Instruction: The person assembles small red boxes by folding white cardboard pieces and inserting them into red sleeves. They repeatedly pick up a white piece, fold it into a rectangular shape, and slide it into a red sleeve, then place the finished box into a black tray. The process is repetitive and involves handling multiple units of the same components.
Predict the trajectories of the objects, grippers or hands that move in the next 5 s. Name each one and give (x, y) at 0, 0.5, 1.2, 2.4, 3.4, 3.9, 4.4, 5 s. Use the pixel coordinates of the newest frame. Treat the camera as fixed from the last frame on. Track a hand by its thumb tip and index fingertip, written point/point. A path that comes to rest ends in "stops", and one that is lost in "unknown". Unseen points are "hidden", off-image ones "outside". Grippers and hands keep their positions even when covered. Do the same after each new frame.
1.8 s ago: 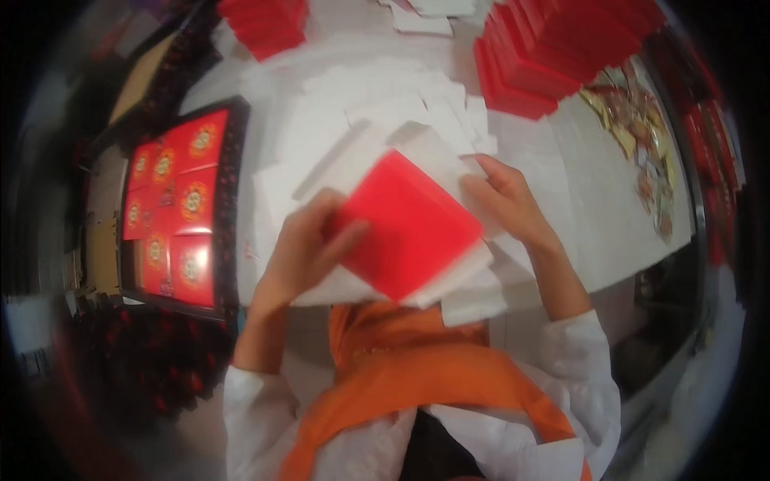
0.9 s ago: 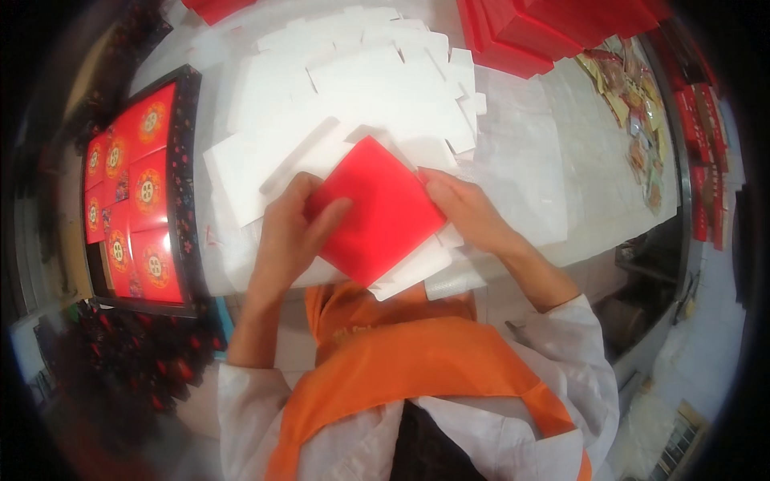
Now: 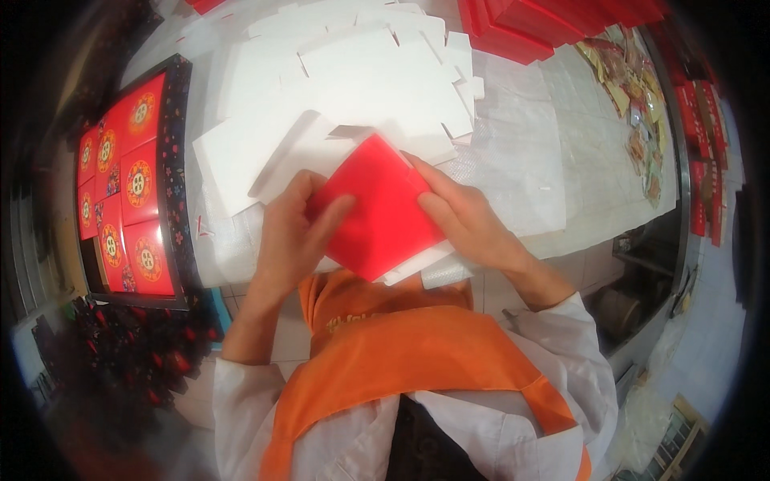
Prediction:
red cardboard box: (375, 204) (378, 231) (381, 235) (382, 241) (388, 220) (383, 276) (386, 277) (390, 277)
left hand: (347, 199)/(334, 201) (365, 206)/(356, 206) (368, 212)/(360, 207) (372, 215)/(365, 214) (350, 198)/(324, 177) (334, 256)/(326, 232) (344, 240)/(321, 224) (342, 244)/(334, 249)
right hand: (422, 195)/(406, 160) (415, 219)/(400, 177) (426, 207)/(399, 188) (426, 228)/(407, 187) (427, 202)/(452, 132) (434, 225)/(410, 225) (424, 223)/(429, 205) (423, 225)/(410, 232)

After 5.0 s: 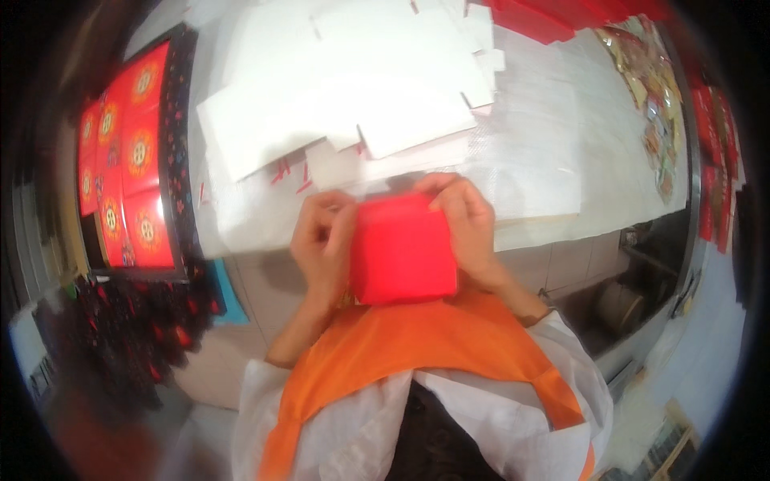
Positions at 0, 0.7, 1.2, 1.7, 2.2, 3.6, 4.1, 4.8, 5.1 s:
red cardboard box: (403, 249) (374, 109) (378, 125) (362, 122) (376, 133) (401, 258) stops
wrapped pastry packet: hidden hidden hidden (583, 123) (409, 46) hidden hidden hidden hidden
left hand: (354, 213)/(345, 219) (307, 110)/(288, 86) (321, 136)/(295, 106) (308, 128)/(275, 100) (334, 153)/(290, 127) (334, 230)/(331, 225) (342, 222)/(345, 223) (370, 243)/(363, 225) (371, 239)/(368, 233)
right hand: (439, 197)/(425, 204) (600, 59)/(616, 53) (605, 62)/(608, 51) (584, 113)/(590, 84) (411, 60)/(405, 25) (424, 220)/(424, 221) (415, 216)/(405, 213) (433, 208)/(412, 215) (435, 219)/(419, 224)

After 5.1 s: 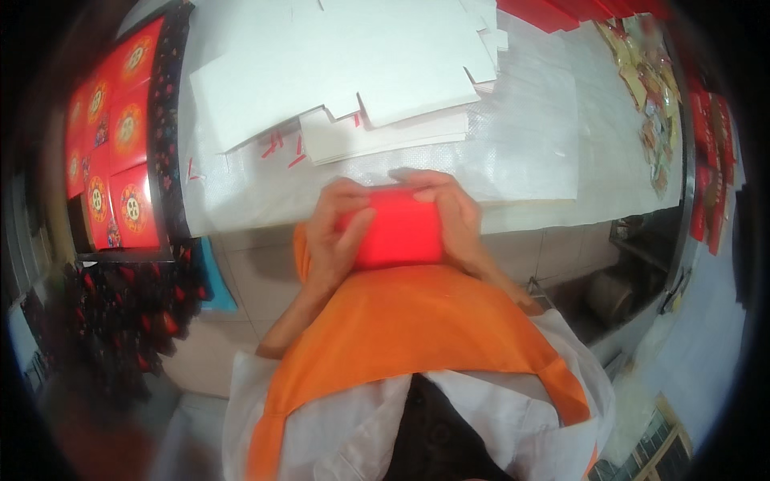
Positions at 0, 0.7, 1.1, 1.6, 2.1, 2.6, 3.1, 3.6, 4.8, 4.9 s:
red cardboard box: (395, 228) (362, 176) (68, 249) (67, 236) (67, 232) (73, 231) (81, 222) (77, 223) (59, 299) (38, 338)
black floral tray of red boxes: (120, 138) (120, 138) (120, 138) (120, 138) (120, 138) (120, 138) (120, 138) (111, 149) (99, 217) (73, 248)
left hand: (364, 212)/(362, 205) (298, 270)/(355, 159) (115, 246)/(69, 212) (89, 241)/(68, 222) (85, 240)/(68, 223) (89, 243)/(73, 217) (97, 211)/(82, 211) (154, 225)/(150, 240) (177, 360)/(158, 355) (166, 404)/(145, 400)
right hand: (433, 194)/(416, 198) (413, 58)/(399, 70) (153, 96)/(153, 78) (160, 122)/(145, 112) unknown

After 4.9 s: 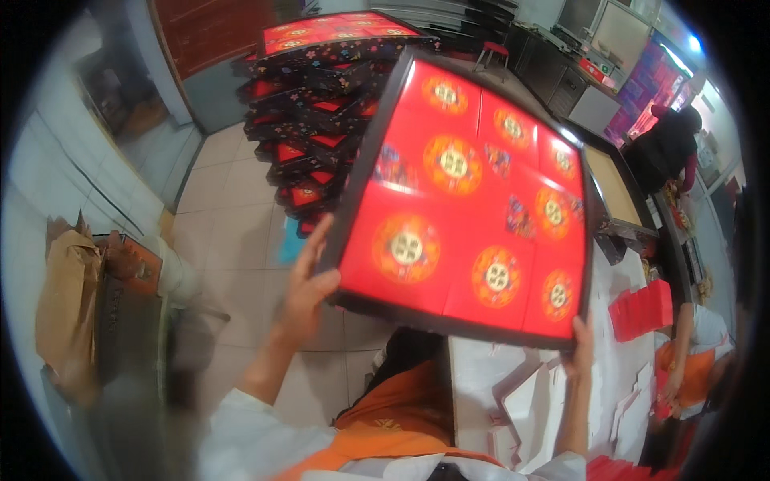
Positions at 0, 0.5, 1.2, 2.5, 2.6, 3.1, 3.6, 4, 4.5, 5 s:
red cardboard box with white inside: (539, 415) (539, 415) (539, 415) (539, 415) (539, 415) (539, 415) (539, 415) (522, 427) (531, 420) (499, 451)
black floral tray of red boxes: (475, 198) (374, 12) (334, 26) (334, 26) (334, 26) hidden hidden hidden hidden hidden
empty black floral tray: (614, 186) (614, 186) (614, 186) (600, 184) (593, 197) (517, 280) (557, 319) stops
left hand: (337, 276)/(326, 221) (189, 1)/(204, 11) (345, 143)/(338, 127) (442, 235)/(444, 215) (445, 252)/(445, 230) (419, 261)/(393, 235) (507, 378)/(525, 350) (520, 370)/(532, 359) (552, 362)/(558, 353) (525, 432)/(551, 407)
right hand: (576, 316)/(580, 294) (476, 35)/(470, 31) (503, 195)/(499, 191) (587, 224)/(598, 222) (582, 257)/(596, 249) (421, 376)/(442, 363) outside/(564, 480) outside outside outside

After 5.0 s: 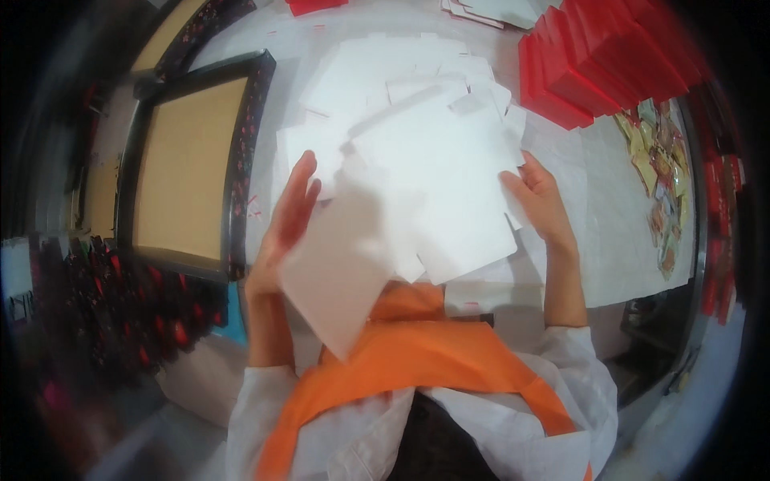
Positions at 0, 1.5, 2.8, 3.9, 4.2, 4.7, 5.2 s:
red cardboard box with white inside: (415, 204) (357, 238) (365, 272) (361, 269) (362, 270) (354, 224) (389, 291)
left hand: (323, 237)/(307, 175) (342, 213)/(327, 220) (361, 253)/(361, 243) (359, 240)/(360, 240) (363, 238)/(362, 238) (307, 215)/(260, 189) (351, 277)/(343, 262)
right hand: (505, 173)/(499, 153) (402, 211)/(383, 188) (396, 252)/(376, 231) (401, 258)/(379, 230) (404, 268)/(382, 234) (413, 245)/(423, 181) (430, 240)/(411, 240)

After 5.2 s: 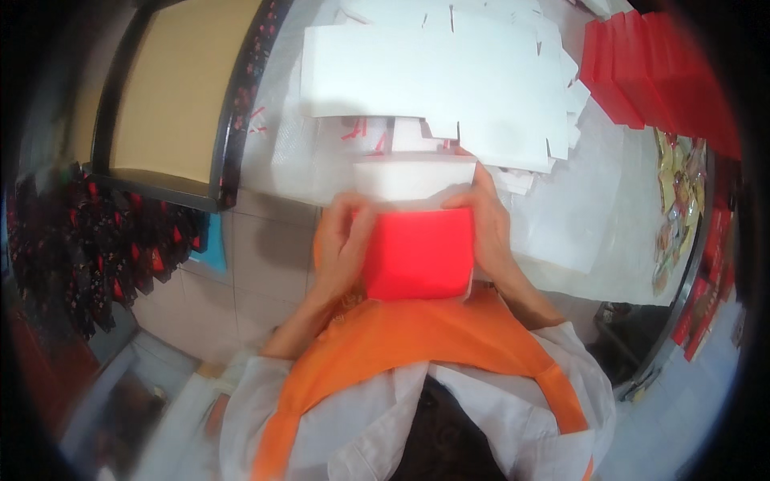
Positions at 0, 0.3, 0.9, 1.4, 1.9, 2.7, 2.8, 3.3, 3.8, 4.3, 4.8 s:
red cardboard box with white inside: (419, 247) (416, 243) (409, 243) (385, 263) (472, 107) (472, 127) (485, 126) (488, 139) (483, 152) (479, 236) (443, 261)
wrapped pastry packet: hidden hidden hidden hidden (687, 261) (667, 238) (668, 239) (635, 155) (592, 175) hidden hidden
left hand: (368, 219)/(361, 201) (380, 207)/(349, 193) (366, 202)/(369, 203) (368, 230)/(355, 203) (446, 71)/(433, 47) (446, 100)/(412, 60) (460, 102)/(424, 59) (451, 116)/(431, 78) (436, 130)/(417, 89) (418, 246)/(410, 202) (407, 230)/(401, 217)
right hand: (476, 197)/(450, 191) (469, 190)/(473, 175) (453, 189)/(436, 194) (434, 211)/(422, 196) (633, 213)/(648, 213) (667, 232)/(669, 222) (680, 244)/(680, 223) (599, 140)/(606, 125) (566, 179)/(557, 157) (526, 238)/(525, 215) (491, 245)/(497, 236)

